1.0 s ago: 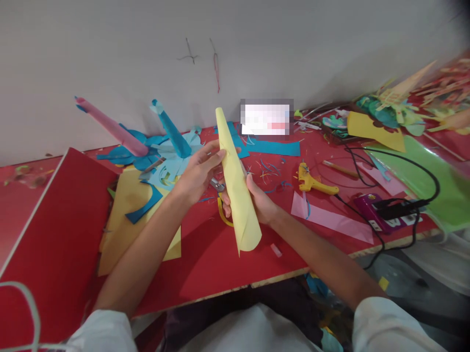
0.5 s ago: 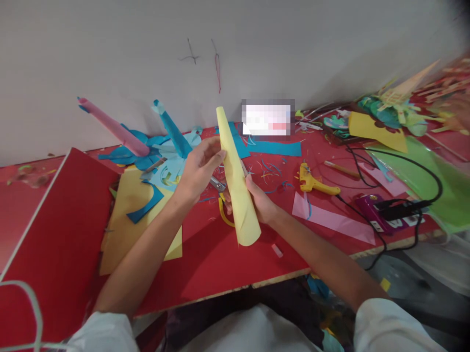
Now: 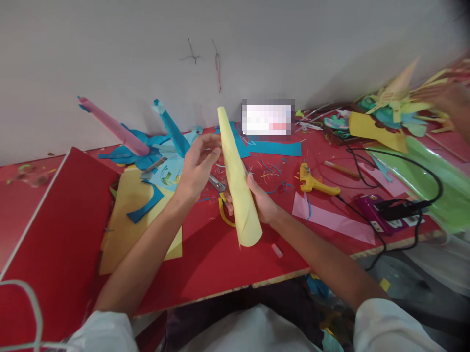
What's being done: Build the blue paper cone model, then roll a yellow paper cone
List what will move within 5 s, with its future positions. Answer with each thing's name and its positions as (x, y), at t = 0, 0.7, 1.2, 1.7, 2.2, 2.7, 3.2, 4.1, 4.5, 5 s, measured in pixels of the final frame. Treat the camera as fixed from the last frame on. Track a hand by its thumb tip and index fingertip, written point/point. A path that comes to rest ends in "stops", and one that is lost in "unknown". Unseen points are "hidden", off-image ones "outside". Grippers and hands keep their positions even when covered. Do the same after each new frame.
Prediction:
yellow paper cone: (238, 183) (243, 179) (246, 179) (249, 176) (253, 177) (247, 180) (240, 182) (236, 181) (239, 188) (235, 184)
left hand: (223, 148)/(221, 143) (244, 168)/(246, 164) (242, 165)/(244, 164) (242, 167)/(245, 166) (242, 169)/(243, 163) (232, 152)/(237, 151) (233, 154)/(231, 145) (232, 153)/(224, 143) (235, 153)/(238, 149) (237, 156)/(230, 146)
right hand: (250, 172)/(227, 189) (253, 164)/(233, 179) (254, 168)/(243, 172) (254, 170)/(246, 171) (255, 163)/(248, 169) (252, 169)/(237, 181) (246, 178)/(231, 185) (242, 186)/(229, 175) (244, 185)/(227, 186) (240, 194)/(228, 169)

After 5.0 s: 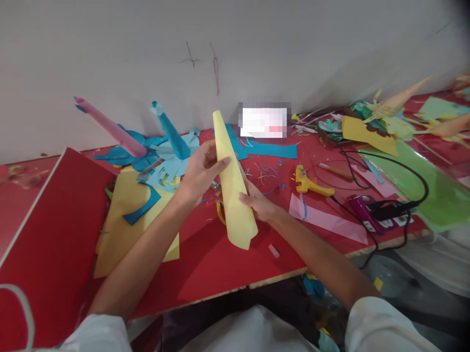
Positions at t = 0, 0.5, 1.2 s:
left hand: (235, 158)/(228, 148) (228, 149)/(227, 147) (209, 142)/(212, 133)
right hand: (237, 195)/(226, 170) (244, 182)/(226, 174) (240, 184)/(231, 170)

